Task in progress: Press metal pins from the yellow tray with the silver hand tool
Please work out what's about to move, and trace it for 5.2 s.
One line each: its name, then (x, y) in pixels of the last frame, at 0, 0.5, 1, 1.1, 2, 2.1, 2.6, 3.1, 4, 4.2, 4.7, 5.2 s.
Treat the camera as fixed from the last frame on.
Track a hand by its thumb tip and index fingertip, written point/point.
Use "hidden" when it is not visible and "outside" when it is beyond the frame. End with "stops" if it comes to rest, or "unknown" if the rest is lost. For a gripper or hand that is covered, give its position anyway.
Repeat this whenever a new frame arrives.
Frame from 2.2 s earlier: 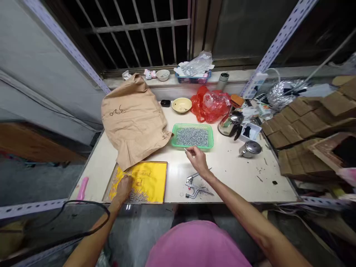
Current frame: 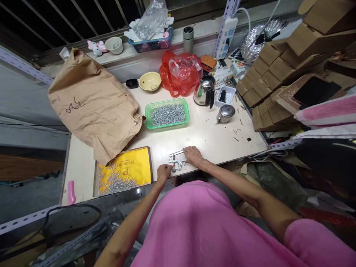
silver hand press tool: (179, 160) (186, 156) (186, 158) (186, 158) (173, 160) (174, 161) (172, 163) (170, 162) (178, 156) stops
left hand: (172, 166)/(172, 170) (184, 162)/(185, 150) (187, 156)/(187, 156) (187, 156)/(187, 156) (187, 178)/(189, 169) (176, 181)/(179, 176) (125, 182)/(127, 181) (124, 178)/(126, 180) (175, 164)/(173, 167) stops
right hand: (186, 161)/(183, 151) (189, 161)/(186, 149) (189, 154)/(189, 155) (189, 154)/(189, 155) (175, 161)/(176, 161) (173, 168)/(174, 168) (169, 168)/(169, 170) (156, 120)/(157, 114) (190, 157)/(189, 158) (191, 157)/(189, 158) (191, 158)/(189, 158) (189, 159)/(181, 143)

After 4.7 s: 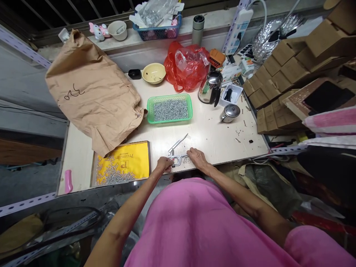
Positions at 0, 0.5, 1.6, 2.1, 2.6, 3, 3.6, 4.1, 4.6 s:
left hand: (175, 162)/(173, 164) (177, 162)/(173, 164) (185, 154)/(184, 146) (184, 149)/(182, 150) (179, 155)/(182, 154) (183, 161)/(185, 159) (170, 161)/(169, 162) (168, 161)/(170, 163) (162, 157)/(160, 163)
right hand: (191, 156)/(189, 156) (188, 157)/(181, 140) (185, 154)/(185, 145) (186, 147)/(186, 149) (185, 154)/(184, 145) (187, 138)/(185, 140) (182, 156)/(180, 156) (187, 155)/(181, 156) (188, 156)/(181, 158)

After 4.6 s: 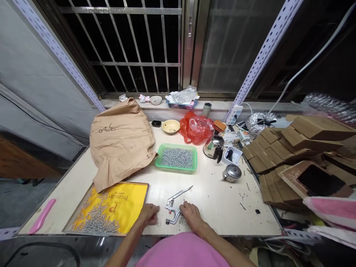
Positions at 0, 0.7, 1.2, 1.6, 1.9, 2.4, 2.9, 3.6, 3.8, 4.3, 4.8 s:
silver hand press tool: (176, 206) (181, 214) (181, 215) (183, 215) (183, 213) (173, 212) stops
large brown paper bag: (121, 142) (121, 142) (121, 147) (121, 146) (121, 143) (122, 140) (122, 138) (117, 134) (119, 136) (122, 135) (124, 136)
left hand: (162, 208)/(158, 216) (138, 203)/(137, 197) (96, 195)/(97, 196) (114, 189)/(98, 183) (97, 186)/(104, 175) (92, 160)/(93, 160) (95, 152)/(99, 152) (73, 142)/(78, 148) (80, 144)/(85, 147) (83, 136)/(88, 141) (93, 161)/(95, 155)
right hand: (190, 215)/(182, 215) (187, 218)/(187, 220) (182, 221)/(184, 220) (182, 220)/(184, 218) (183, 219)/(184, 216) (170, 207)/(169, 199) (143, 165)/(154, 153) (132, 136)/(133, 141) (139, 133)/(139, 139) (114, 168)/(111, 168) (103, 201)/(103, 196)

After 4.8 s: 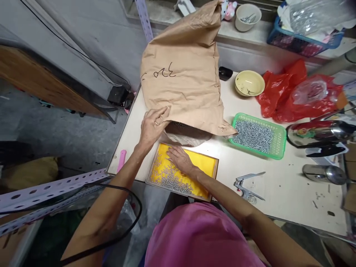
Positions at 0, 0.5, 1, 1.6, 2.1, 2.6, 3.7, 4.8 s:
yellow tray of metal pins: (183, 172) (182, 174) (182, 172) (184, 169) (189, 167) (192, 170) stops
left hand: (168, 120)/(167, 110) (160, 139)/(160, 128) (154, 164)/(154, 165) (154, 163)/(155, 164) (181, 174)/(179, 162) (202, 171)/(197, 159) (185, 159)/(185, 154) (191, 156)/(191, 155)
right hand: (169, 159)/(166, 154) (199, 172)/(198, 163) (214, 181)/(213, 172) (218, 178)/(217, 171) (221, 178)/(225, 168) (266, 192)/(269, 178) (261, 217)/(264, 205) (268, 209)/(266, 197)

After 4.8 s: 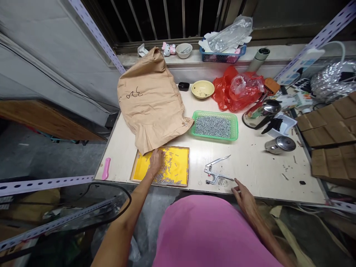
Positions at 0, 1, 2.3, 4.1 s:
left hand: (163, 154)/(163, 153) (165, 153)/(166, 155) (179, 165)/(176, 163) unknown
right hand: (234, 189)/(234, 179) (230, 179)/(227, 172) (179, 162)/(177, 163) (233, 178)/(229, 177)

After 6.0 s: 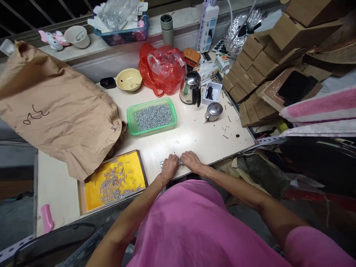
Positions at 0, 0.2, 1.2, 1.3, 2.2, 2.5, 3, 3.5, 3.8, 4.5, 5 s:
silver hand press tool: (180, 162) (178, 163) (169, 168) (170, 167) (166, 162) (169, 167) stops
left hand: (179, 164)/(178, 162) (178, 163)/(178, 164) (132, 178)/(137, 174) (128, 179)/(133, 177) (143, 175)/(143, 177) (152, 175)/(151, 176) (166, 171)/(163, 175) (167, 173)/(164, 176) stops
right hand: (183, 162)/(182, 161) (184, 161)/(182, 163) (179, 167)/(178, 165) (179, 171)/(178, 168) (158, 176)/(159, 176) (146, 144)/(140, 135) (181, 169)/(179, 169) (182, 168)/(179, 168) (182, 167)/(179, 167) (180, 166)/(177, 163) (178, 167)/(170, 150)

